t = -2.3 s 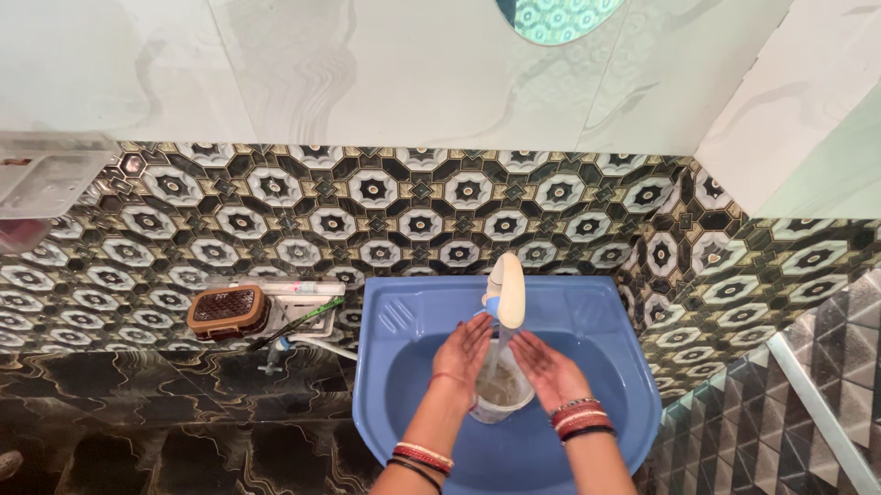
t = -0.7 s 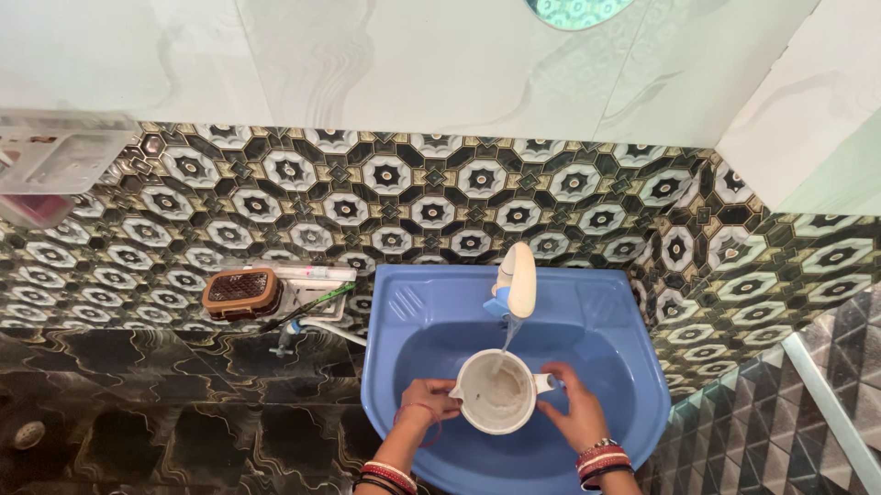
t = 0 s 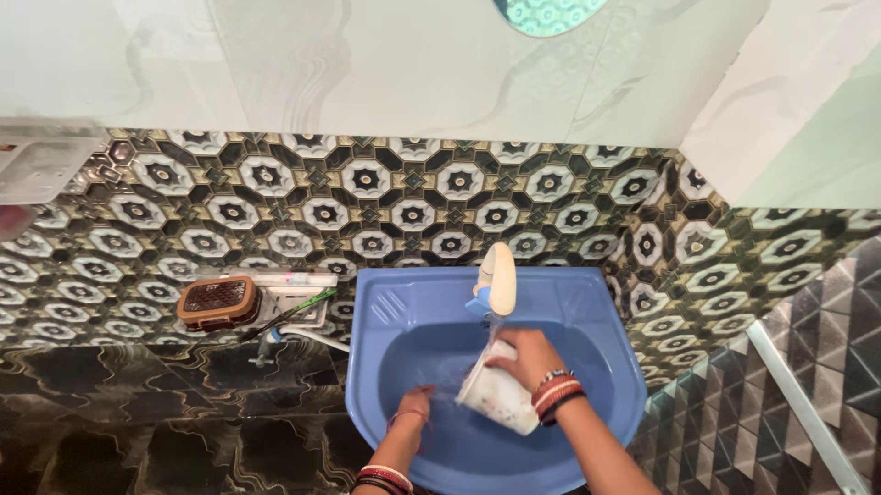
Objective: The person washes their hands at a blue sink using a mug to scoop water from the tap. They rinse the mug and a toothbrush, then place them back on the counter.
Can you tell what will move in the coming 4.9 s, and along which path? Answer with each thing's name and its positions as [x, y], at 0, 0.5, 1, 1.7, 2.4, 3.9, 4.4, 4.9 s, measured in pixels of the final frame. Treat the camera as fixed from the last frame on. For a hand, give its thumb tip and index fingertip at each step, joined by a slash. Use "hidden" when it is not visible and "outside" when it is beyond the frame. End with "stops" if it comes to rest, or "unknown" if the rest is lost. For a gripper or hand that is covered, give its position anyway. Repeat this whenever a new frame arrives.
white plastic mug: [498, 391] [591, 362] [508, 364] [495, 329] [491, 359] hidden hidden [487, 377]
left hand: [428, 384]/[434, 383] [425, 370]/[429, 365] [412, 373]/[418, 364] [410, 374]/[418, 368] [413, 374]/[421, 369] [461, 298]/[480, 288] [464, 323]/[483, 311] [481, 294]/[492, 287]
right hand: [488, 364]/[496, 339] [559, 362]/[555, 334] [528, 359]/[537, 341] [549, 340]/[557, 327] [531, 383]/[541, 361] [527, 307]/[511, 290] [528, 332]/[515, 310] [513, 291]/[498, 282]

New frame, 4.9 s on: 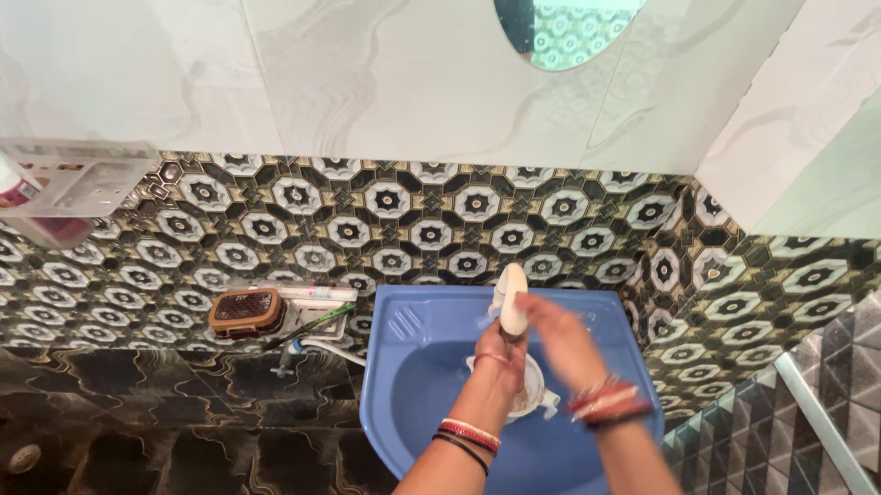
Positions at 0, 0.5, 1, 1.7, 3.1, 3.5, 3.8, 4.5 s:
left hand: [499, 314]/[511, 308] [498, 319]/[509, 316] [470, 323]/[494, 310] [481, 318]/[503, 309] [536, 329]/[554, 324] [541, 245]/[537, 233] [516, 282]/[534, 289] [499, 301]/[511, 296]
right hand: [532, 312]/[517, 302] [513, 257]/[504, 257] [536, 339]/[524, 329] [547, 333]/[532, 315] [591, 352]/[579, 328] [569, 249]/[553, 239] [517, 277]/[506, 266] [537, 323]/[528, 315]

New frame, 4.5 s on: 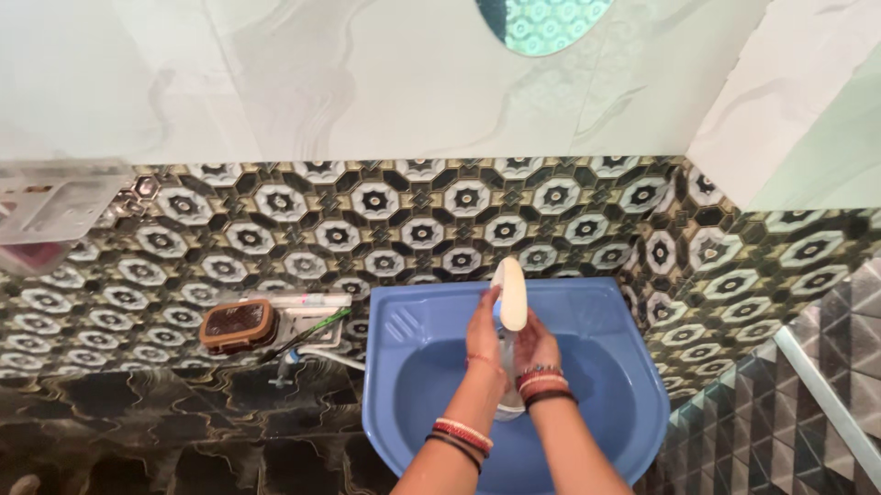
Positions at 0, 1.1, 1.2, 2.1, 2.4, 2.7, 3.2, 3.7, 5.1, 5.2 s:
left hand: [487, 297]/[499, 290] [470, 309]/[493, 298] [471, 309]/[494, 298] [476, 321]/[494, 309] [465, 325]/[484, 309] [464, 333]/[483, 320] [472, 335]/[488, 320] [464, 326]/[484, 314] [466, 325]/[485, 311] [468, 319]/[488, 302]
right hand: [529, 314]/[519, 307] [537, 316]/[523, 301] [538, 316]/[522, 299] [539, 327]/[523, 307] [562, 302]/[548, 274] [517, 262]/[504, 270] [525, 327]/[514, 322] [527, 330]/[514, 317] [531, 329]/[515, 310] [545, 314]/[531, 291]

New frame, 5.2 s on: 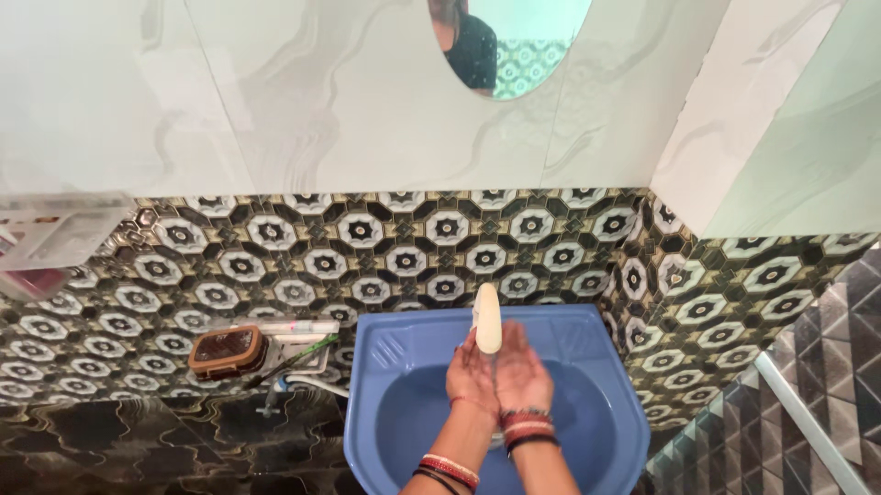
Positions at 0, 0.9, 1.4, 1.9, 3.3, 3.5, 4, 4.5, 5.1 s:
left hand: [458, 349]/[477, 333] [477, 337]/[496, 336] [407, 416]/[395, 389] [397, 431]/[385, 390] [397, 431]/[384, 389] [396, 428]/[384, 387] stops
right hand: [530, 343]/[517, 322] [501, 304]/[490, 301] [487, 411]/[496, 399] [533, 432]/[520, 425] [476, 344]/[476, 345] [475, 347]/[478, 349] [478, 331]/[492, 345] [483, 353]/[493, 356] [493, 445]/[505, 427]

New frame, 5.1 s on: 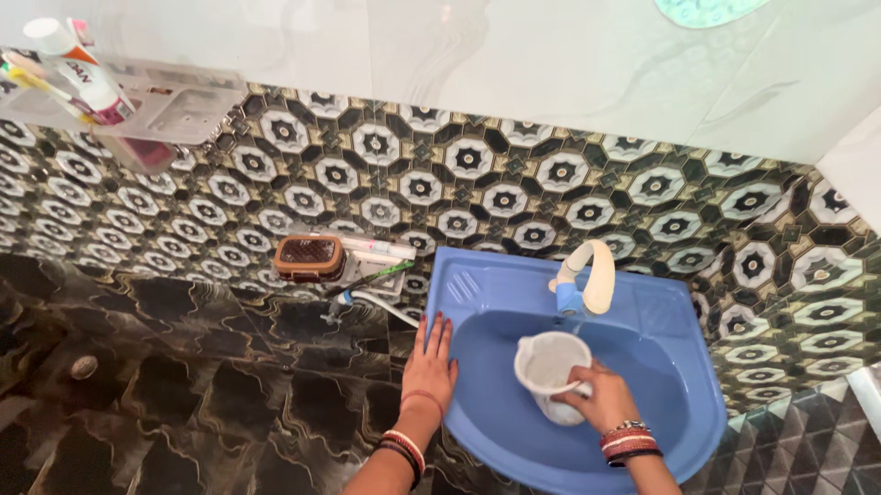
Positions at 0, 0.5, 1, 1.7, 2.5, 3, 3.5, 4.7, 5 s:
white plastic mug: [556, 375] [476, 346] [519, 409] outside outside outside outside [625, 417] [589, 395]
left hand: [452, 361]/[446, 319] [443, 328]/[449, 299] [456, 343]/[451, 308] [630, 459]/[604, 436] [616, 446]/[584, 414] [611, 433]/[581, 405] [604, 440]/[582, 410] [449, 346]/[459, 314] [449, 366]/[452, 328]
right hand: [556, 399]/[571, 385] [481, 376]/[492, 351] [529, 444]/[535, 414] outside outside [741, 489]/[754, 465] outside/[792, 485] [618, 425]/[637, 410] [594, 408]/[611, 402]

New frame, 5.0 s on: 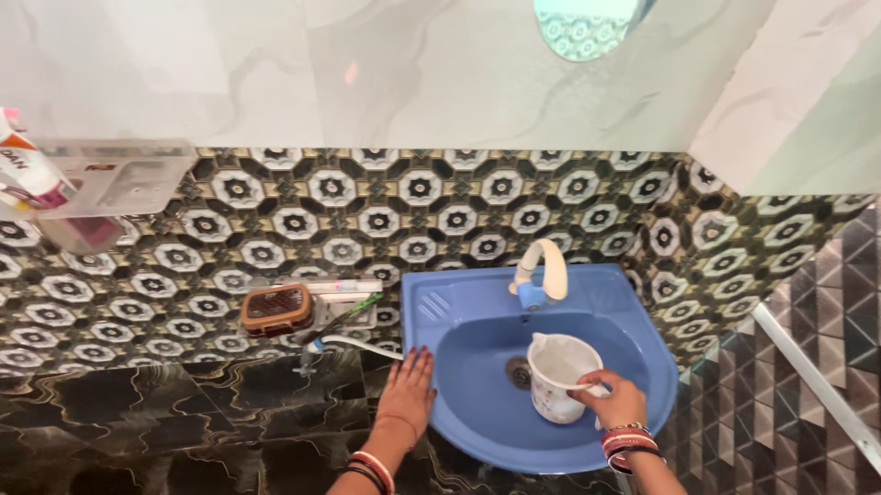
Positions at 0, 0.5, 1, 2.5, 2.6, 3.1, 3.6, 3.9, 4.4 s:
brown lidded soap box: [277, 308] [277, 308] [277, 308] [277, 307] [293, 309] [409, 316] [473, 310] [471, 303] [477, 313]
green and black toothbrush: [341, 319] [341, 319] [341, 319] [341, 319] [341, 319] [341, 319] [341, 319] [353, 320] [375, 331]
left hand: [433, 388]/[429, 352] [444, 394]/[438, 359] [442, 400]/[435, 363] [260, 343]/[262, 286] [274, 344]/[279, 288] [370, 337]/[373, 281] [325, 328]/[329, 317] [341, 337]/[338, 327] [368, 343]/[369, 344]
right hand: [570, 393]/[582, 383] [566, 395]/[574, 386] [551, 377]/[565, 349] [383, 370]/[385, 358] [370, 363]/[376, 338] [424, 357]/[418, 292] [485, 340]/[472, 284] [442, 331]/[441, 281] [397, 329]/[393, 321]

